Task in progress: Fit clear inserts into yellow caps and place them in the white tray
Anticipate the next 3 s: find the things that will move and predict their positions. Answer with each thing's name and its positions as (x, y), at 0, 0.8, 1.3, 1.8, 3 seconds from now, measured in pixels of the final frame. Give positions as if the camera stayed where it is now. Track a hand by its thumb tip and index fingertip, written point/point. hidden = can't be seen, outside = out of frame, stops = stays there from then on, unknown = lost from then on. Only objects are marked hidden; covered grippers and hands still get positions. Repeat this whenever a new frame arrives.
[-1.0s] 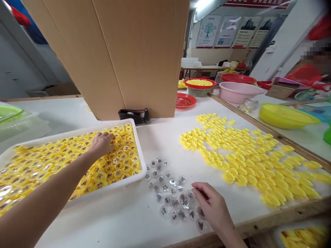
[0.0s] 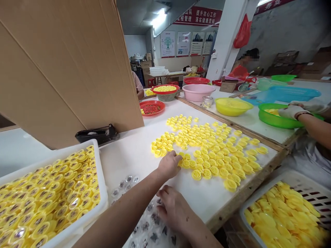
yellow cap: (180, 161) (151, 187) (134, 215) (134, 212) (133, 215)
clear printed insert: hidden (165, 194) (136, 214) (138, 212) (136, 216)
left hand: (179, 168)/(182, 161) (150, 193)/(152, 182) (140, 221)/(144, 209) (135, 218)/(139, 204) (131, 218)/(136, 207)
right hand: (161, 207)/(157, 199) (166, 198)/(161, 188) (143, 215)/(131, 201) (143, 214)/(136, 206) (142, 218)/(134, 208)

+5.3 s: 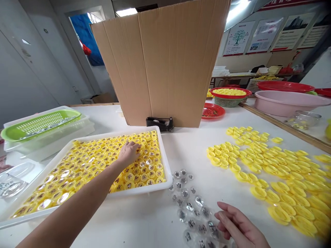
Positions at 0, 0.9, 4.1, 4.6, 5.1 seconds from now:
yellow cap: hidden hidden outside (201, 229) (193, 208)
left hand: (139, 153)/(140, 148) (207, 159)/(208, 153) outside/(203, 247) (209, 245)/(209, 222) (200, 221)/(201, 204)
right hand: (219, 211)/(217, 205) (206, 199)/(203, 200) outside (212, 228)/(202, 211) (202, 217)/(195, 202)

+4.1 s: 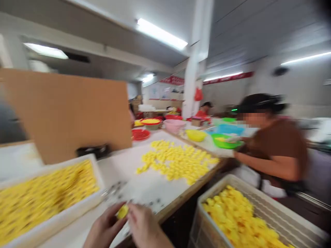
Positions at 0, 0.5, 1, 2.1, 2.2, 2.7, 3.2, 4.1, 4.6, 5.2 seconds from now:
yellow cap: (123, 211) (124, 198) (120, 191) (120, 193) (120, 193) (118, 193) (122, 194) (126, 193) (65, 187) (65, 183)
left hand: (125, 218)/(124, 205) (127, 201)/(130, 193) (123, 194)/(126, 187) (120, 188)/(121, 192) (119, 190)/(121, 192) (120, 191)/(120, 191) (122, 192)/(124, 192) (125, 198)/(127, 194) (66, 189)/(67, 185) (63, 186)/(69, 177)
right hand: (126, 215)/(120, 212) (129, 192)/(125, 188) (125, 192)/(121, 187) (124, 193)/(121, 190) (124, 193)/(120, 190) (124, 193)/(117, 191) (125, 195)/(124, 194) unknown

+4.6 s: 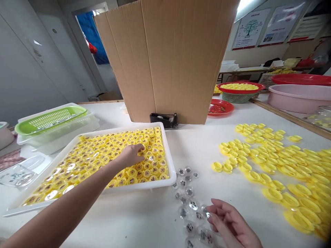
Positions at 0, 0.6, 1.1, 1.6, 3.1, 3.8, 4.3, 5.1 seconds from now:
yellow cap: (217, 167) (217, 167) (217, 167) (217, 166) (200, 215) (202, 220) stops
left hand: (143, 156)/(143, 151) (140, 153)/(145, 146) (187, 165)/(191, 161) (221, 173)/(216, 159) (205, 229)/(201, 206) (201, 220)/(205, 210) (199, 215)/(207, 213) (198, 215)/(204, 211)

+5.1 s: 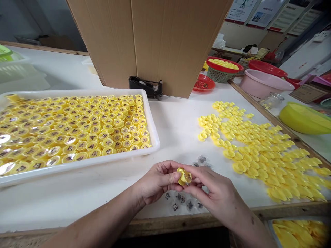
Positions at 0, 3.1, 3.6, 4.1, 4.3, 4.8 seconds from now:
yellow cap: (183, 177) (187, 172) (125, 125) (116, 126) (114, 126) hidden
left hand: (182, 175)/(186, 171) (184, 180)/(185, 160) (125, 132)/(130, 126) (114, 132)/(118, 126) (116, 133)/(117, 125) (128, 124)/(124, 118)
right hand: (190, 182)/(179, 165) (186, 169)/(184, 171) unknown

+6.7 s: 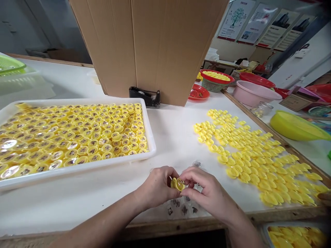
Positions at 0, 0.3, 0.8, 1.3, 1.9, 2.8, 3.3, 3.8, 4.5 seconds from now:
yellow cap: (178, 184) (177, 184) (178, 181) (176, 178) (178, 175) (127, 140) (116, 140) hidden hidden
left hand: (182, 195)/(179, 185) (182, 196)/(177, 187) (181, 189)/(179, 180) (181, 185)/(177, 169) (180, 183)/(178, 176) (129, 146)/(132, 139) (113, 145)/(119, 138) (183, 154)/(186, 156) (215, 152)/(214, 147)
right hand: (184, 190)/(180, 186) (185, 190)/(173, 181) (184, 186)/(176, 179) (185, 182)/(175, 179) (180, 180)/(180, 176) (184, 166)/(182, 159) (173, 174)/(167, 174) (174, 179)/(172, 182) (192, 176)/(187, 175)

